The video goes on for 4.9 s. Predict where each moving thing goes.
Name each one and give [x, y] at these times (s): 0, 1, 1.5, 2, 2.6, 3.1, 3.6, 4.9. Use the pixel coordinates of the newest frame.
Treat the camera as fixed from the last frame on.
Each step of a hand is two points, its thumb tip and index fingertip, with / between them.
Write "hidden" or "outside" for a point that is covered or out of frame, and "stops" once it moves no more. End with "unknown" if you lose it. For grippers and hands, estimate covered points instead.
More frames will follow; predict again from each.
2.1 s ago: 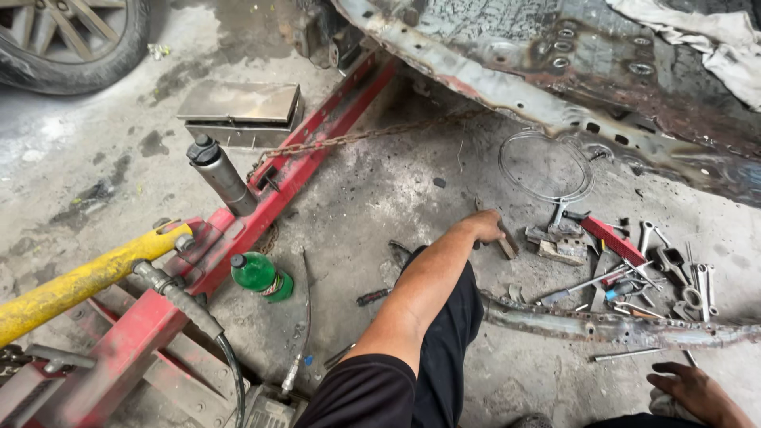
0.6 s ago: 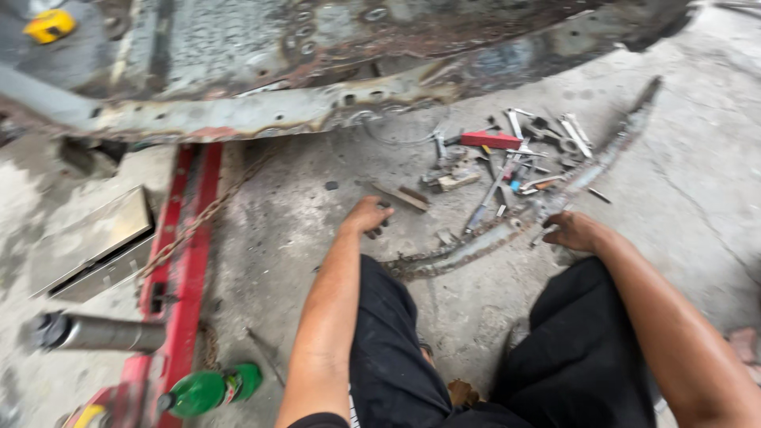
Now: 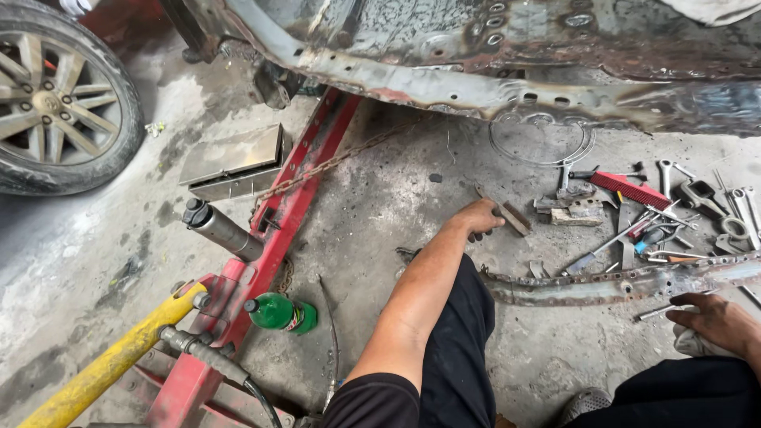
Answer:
small dirty white rag: [694, 344] [710, 217] [723, 254] [629, 288] [609, 287] [609, 294] [612, 280] [629, 276]
left hand: [504, 220]/[497, 217] [503, 223]/[498, 217] [505, 219]/[502, 209] [750, 157]/outside outside outside outside [610, 262]/[607, 251]
right hand: [670, 317]/[644, 309] [737, 203]/[738, 182] [731, 206]/[759, 169] [639, 267]/[644, 252] [617, 272]/[622, 255] [614, 271]/[616, 255] [613, 271]/[616, 253] [663, 248]/[637, 243]

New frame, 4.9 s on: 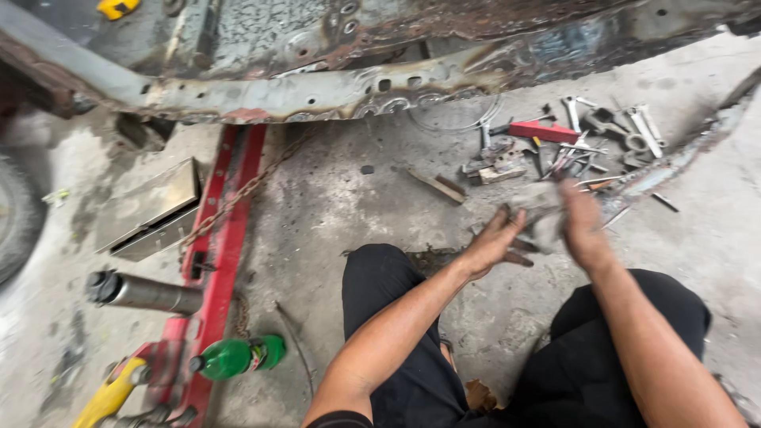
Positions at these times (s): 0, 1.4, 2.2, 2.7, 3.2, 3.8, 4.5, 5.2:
small dirty white rag: [542, 221] [518, 212] [497, 185] [529, 196] [543, 211] [496, 214] [602, 204] [600, 238]
left hand: [521, 214]/[521, 202] [514, 191]/[518, 200] [494, 173]/[488, 182] [512, 183]/[522, 189] [537, 204]/[542, 197] [502, 212]/[503, 203] [500, 219]/[499, 210] [453, 212]/[449, 198]
right hand: [561, 188]/[543, 188] [526, 188]/[520, 172] [508, 203]/[511, 173] unknown

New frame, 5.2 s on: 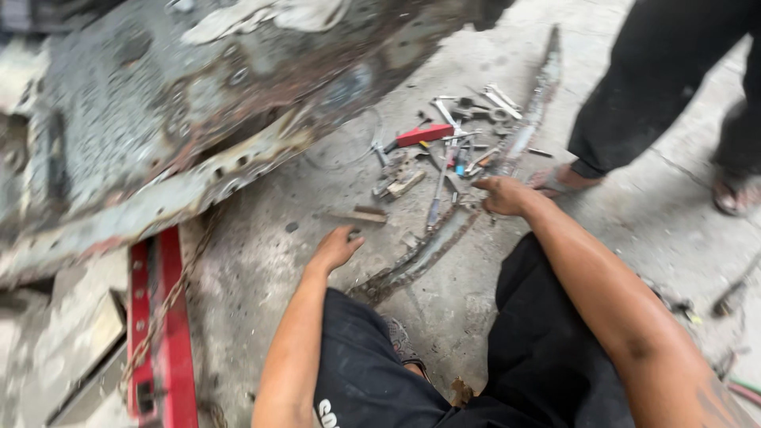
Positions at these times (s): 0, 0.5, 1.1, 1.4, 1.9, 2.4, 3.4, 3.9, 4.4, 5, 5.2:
left hand: [366, 242]/[359, 230] [365, 249]/[359, 239] [352, 256]/[346, 252] [354, 253]/[348, 247] [348, 256]/[348, 249] [348, 254]/[346, 247] [353, 253]/[347, 245] [353, 252]/[352, 250] [353, 254]/[351, 251] stops
right hand: [481, 203]/[468, 180] [461, 211]/[451, 187] [451, 213]/[439, 189] [446, 215]/[434, 193] [445, 219]/[444, 192] [449, 216]/[441, 190] [448, 218]/[430, 190] [457, 212]/[444, 191] [457, 207]/[441, 192] [458, 215]/[450, 199] [472, 226]/[468, 217]

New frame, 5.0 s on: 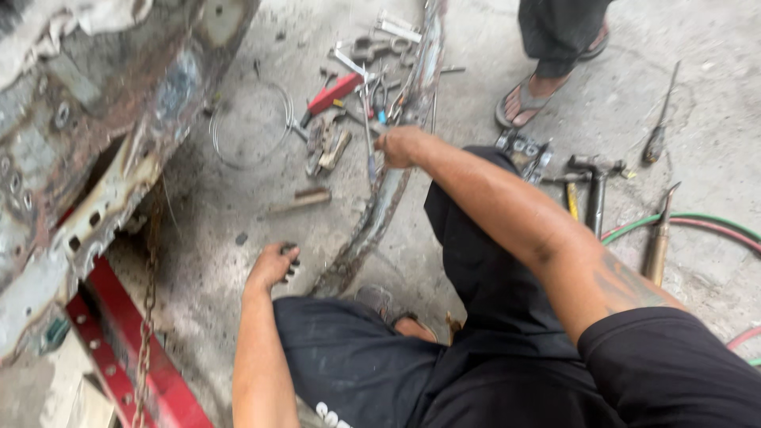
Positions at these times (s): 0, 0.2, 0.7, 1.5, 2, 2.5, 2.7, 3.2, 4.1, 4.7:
small dirty white rag: hidden hidden hidden outside outside outside hidden hidden [422, 155] [431, 154]
right hand: [388, 164]/[374, 151] [406, 169]/[400, 162] [441, 183]/[429, 160] outside outside outside [404, 69]/[406, 54] [405, 148]/[391, 142] [402, 149]/[383, 143] [409, 152]/[397, 143]

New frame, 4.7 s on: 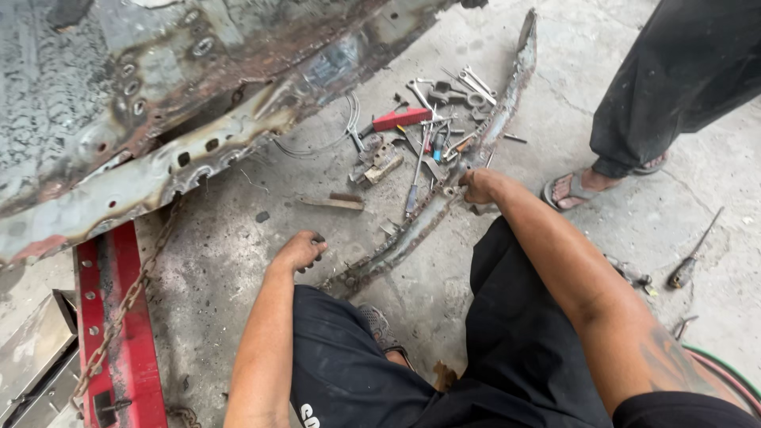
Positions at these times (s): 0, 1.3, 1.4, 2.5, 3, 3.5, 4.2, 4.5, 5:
small dirty white rag: [480, 207] [496, 210] [495, 210] [496, 203] [498, 202] [491, 205] [486, 206] [488, 206] [478, 207]
right hand: [463, 197]/[453, 185] [478, 202]/[469, 185] [477, 202]/[470, 185] [474, 194]/[460, 180] [456, 199]/[455, 185] [463, 196]/[460, 195] [456, 195]/[455, 203] [456, 198]/[453, 202] [453, 208]/[451, 212]

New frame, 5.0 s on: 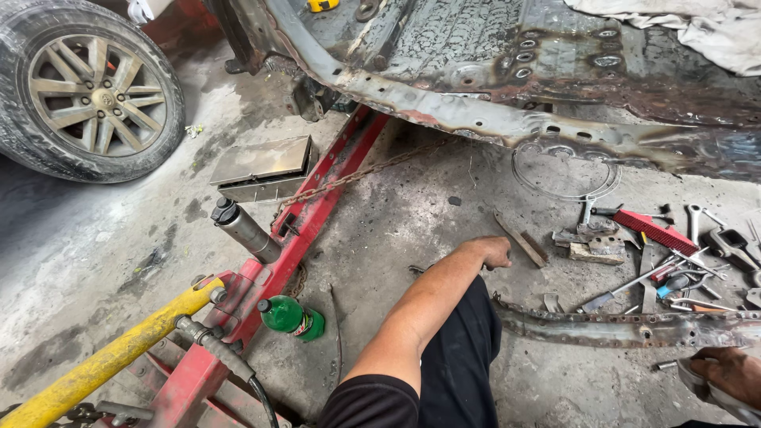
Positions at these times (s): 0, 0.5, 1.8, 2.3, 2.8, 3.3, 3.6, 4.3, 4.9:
long curved grey sheet-metal car panel: [568, 133] [568, 133] [568, 133] [572, 133] [585, 187] [494, 317] [516, 347] [563, 305] [573, 309]
small dirty white rag: [706, 390] [718, 392] hidden hidden hidden outside outside outside outside
left hand: [514, 267]/[504, 265] [514, 270]/[505, 269] [366, 119]/[390, 110] [390, 77]/[392, 67] [364, 140]/[368, 142] [331, 252]/[335, 236] [350, 278]/[352, 271] [411, 268]/[413, 267] [455, 290]/[456, 286]
right hand: [674, 363]/[663, 362] [692, 359]/[681, 344] unknown

